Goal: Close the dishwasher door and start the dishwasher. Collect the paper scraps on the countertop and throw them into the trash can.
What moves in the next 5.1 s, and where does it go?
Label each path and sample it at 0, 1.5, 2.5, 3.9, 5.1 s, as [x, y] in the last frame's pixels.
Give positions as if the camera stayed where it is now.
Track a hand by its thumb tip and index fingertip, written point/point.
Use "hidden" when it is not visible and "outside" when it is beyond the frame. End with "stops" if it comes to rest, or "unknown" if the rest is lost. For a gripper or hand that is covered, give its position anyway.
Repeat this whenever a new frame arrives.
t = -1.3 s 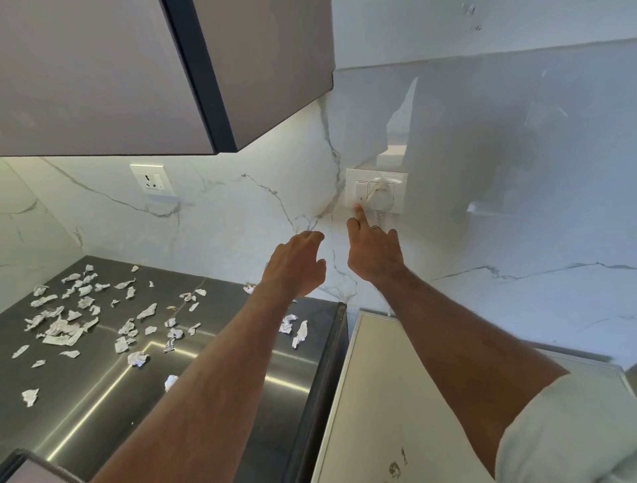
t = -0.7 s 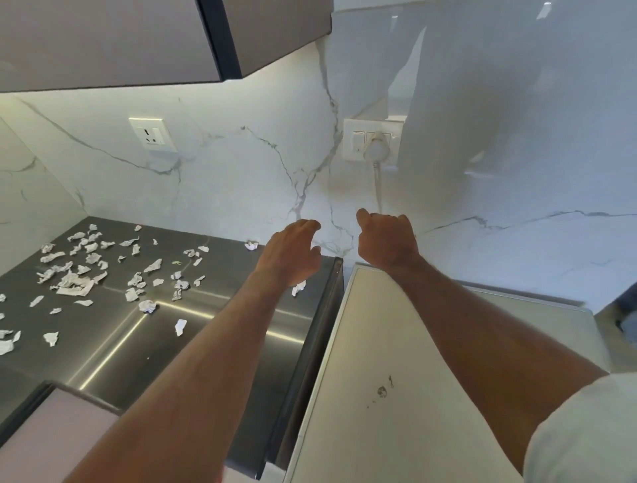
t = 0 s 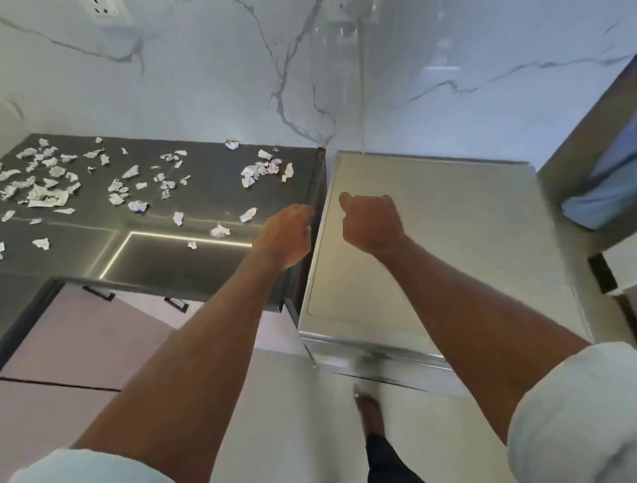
left hand: [301, 228]/[308, 222] [287, 365]/[301, 329] [300, 366]/[301, 330] [294, 370]/[301, 327] [147, 296]/[155, 300]
right hand: [356, 220]/[352, 214] [331, 361]/[335, 377] [332, 348]/[328, 356] [338, 369]/[340, 378] [228, 281]/[223, 279]

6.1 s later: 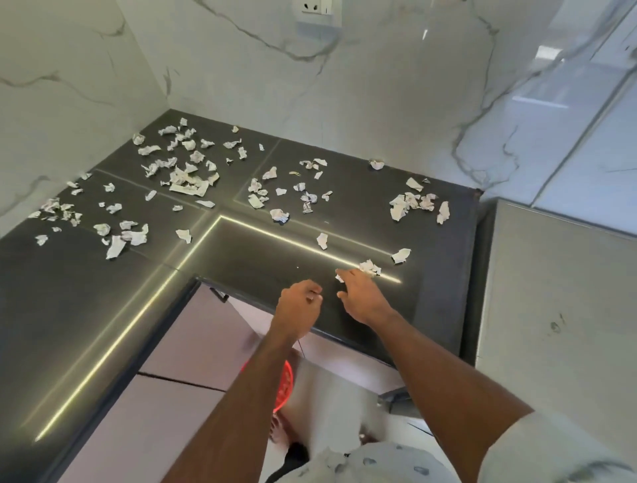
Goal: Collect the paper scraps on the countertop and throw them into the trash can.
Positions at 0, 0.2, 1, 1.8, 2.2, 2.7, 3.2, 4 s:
small white paper scrap: [339, 278] [339, 281] [327, 292] [333, 277] hidden hidden hidden hidden
crumpled white paper scrap: [369, 267] [369, 267] [369, 267] [338, 263] [335, 274] [331, 270] [315, 267] [289, 262]
torn white paper scrap: [401, 256] [401, 256] [401, 256] [401, 256] [401, 256] [380, 269] hidden hidden
left hand: [317, 297]/[321, 293] [305, 305]/[312, 299] [322, 271]/[334, 281] [314, 257]/[345, 265] [328, 259]/[344, 265] [319, 249]/[340, 259] [293, 245]/[319, 254] [278, 243]/[297, 251]
right hand: [341, 293]/[339, 272] [339, 286]/[337, 280] [341, 277]/[337, 273] [340, 266]/[339, 259] [343, 267]/[340, 264] [392, 268]/[383, 267] [301, 260]/[296, 259] [328, 254]/[323, 257]

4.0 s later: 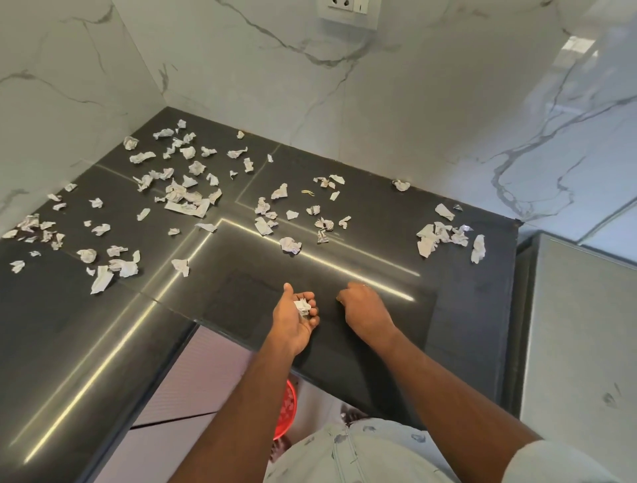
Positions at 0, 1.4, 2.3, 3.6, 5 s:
crumpled white paper scrap: [303, 309] [372, 297] hidden hidden hidden
long white paper scrap: [478, 249] [478, 249] [478, 249] [406, 263] [403, 258]
crumpled white paper scrap: [460, 236] [460, 236] [460, 236] [460, 236] [436, 250]
left hand: [289, 285]/[312, 298] [366, 267]/[380, 287] [378, 257]/[396, 274] [402, 248]/[416, 262] [406, 234]/[416, 247]
right hand: [346, 299]/[340, 301] [423, 267]/[421, 245] [386, 277]/[384, 279] [407, 270]/[399, 269] [432, 254]/[434, 247]

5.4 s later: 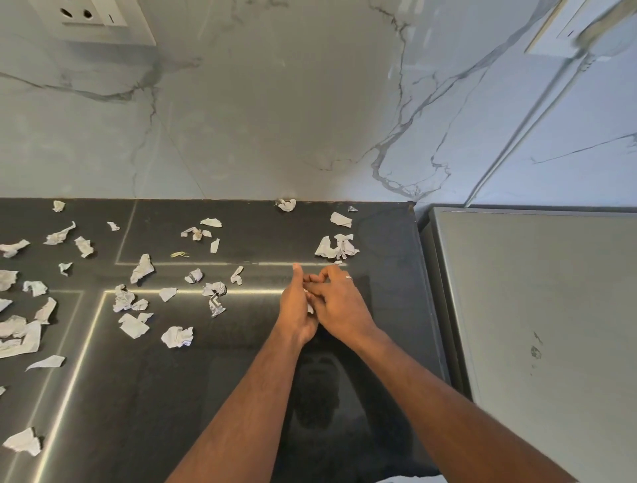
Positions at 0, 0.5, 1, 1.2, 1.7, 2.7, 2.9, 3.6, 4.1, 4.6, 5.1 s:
folded white paper scrap: [324, 248] [324, 246] [304, 267] [295, 284] [300, 291] [288, 287] [285, 291] [284, 335] [283, 336] [283, 337] [285, 331]
crumpled white paper scrap: [344, 245] [344, 245] [344, 245] [344, 245] [344, 245] [344, 245] [344, 245] [344, 245] [344, 245] [344, 245] [304, 283]
flat white paper scrap: [341, 219] [341, 219] [341, 219] [341, 219] [341, 219] [341, 219] [335, 221] [320, 303] hidden hidden hidden
left hand: [301, 267]/[325, 280] [287, 264]/[302, 278] [279, 263]/[305, 275] [278, 262]/[313, 271] [293, 262]/[300, 274] [280, 256]/[290, 268] [277, 259]/[288, 270] [272, 306]/[283, 322] [277, 314]/[294, 334] [262, 312]/[275, 328] [261, 303]/[278, 320]
right hand: [305, 292]/[300, 284] [326, 264]/[316, 252] [313, 272]/[310, 264] [305, 288]/[300, 285] [316, 270]/[313, 267] [349, 229]/[346, 205] [337, 233]/[333, 217] [325, 300]/[322, 302] [291, 354]/[287, 358] [328, 286]/[314, 280] [311, 286]/[305, 282]

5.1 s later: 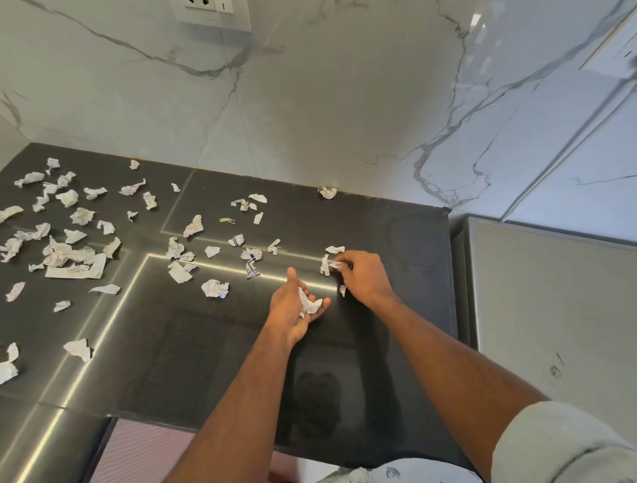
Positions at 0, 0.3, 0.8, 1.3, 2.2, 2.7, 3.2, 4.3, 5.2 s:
crumpled white paper scrap: [332, 265] [308, 287] [305, 291] [302, 300] [301, 300] [297, 297] [292, 294] [299, 301] [295, 307]
narrow white paper scrap: [324, 265] [324, 265] [324, 265] [324, 265] [324, 265] [324, 265] [325, 269] [331, 297] [325, 298]
left hand: [294, 270]/[306, 288] [284, 260]/[305, 276] [290, 263]/[303, 279] [289, 271]/[300, 288] [277, 269]/[300, 287] [296, 272]/[308, 288] [275, 260]/[291, 282] [277, 265]/[299, 289] [285, 274]/[293, 293]
right hand: [341, 264]/[335, 261] [312, 284]/[309, 280] [312, 290]/[311, 285] [340, 292]/[348, 284] [317, 285]/[319, 294] [307, 299]/[313, 301] [327, 269]/[324, 271] [349, 303]/[341, 299] [332, 295]/[334, 291]

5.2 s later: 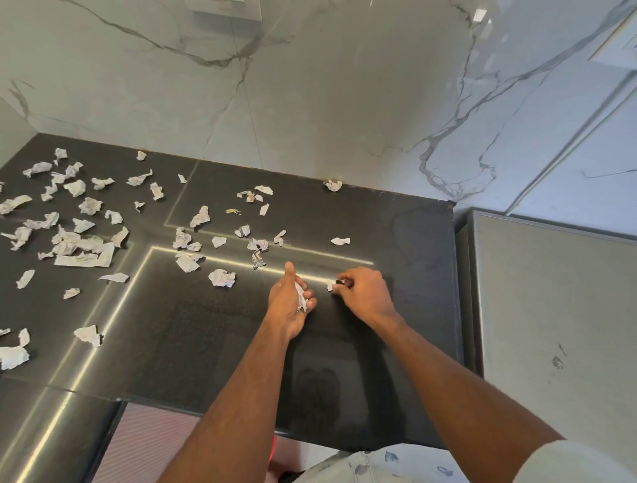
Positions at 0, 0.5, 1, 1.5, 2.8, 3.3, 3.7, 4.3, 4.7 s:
crumpled white paper scrap: [301, 297] [302, 299] [308, 294] [306, 291] [300, 295] [293, 299] [290, 293] [299, 271] [291, 234]
small white paper scrap: [340, 241] [340, 241] [340, 241] [340, 241] [327, 274] [329, 281] [324, 260] hidden hidden
narrow white paper scrap: [331, 288] [341, 290] [339, 289] [314, 279] hidden hidden hidden hidden hidden
left hand: [292, 264]/[300, 282] [292, 266]/[301, 286] [296, 260]/[308, 281] [290, 256]/[308, 278] [292, 262]/[301, 280] [281, 266]/[294, 286] [273, 259]/[292, 280] [290, 238]/[304, 254] [286, 201]/[291, 218]
right hand: [337, 285]/[340, 281] [342, 283]/[341, 282] [343, 285]/[344, 288] [322, 279]/[319, 285] [331, 273]/[328, 269] [331, 277]/[330, 279] [322, 257]/[323, 265] [298, 262]/[295, 265] [330, 216]/[325, 201]

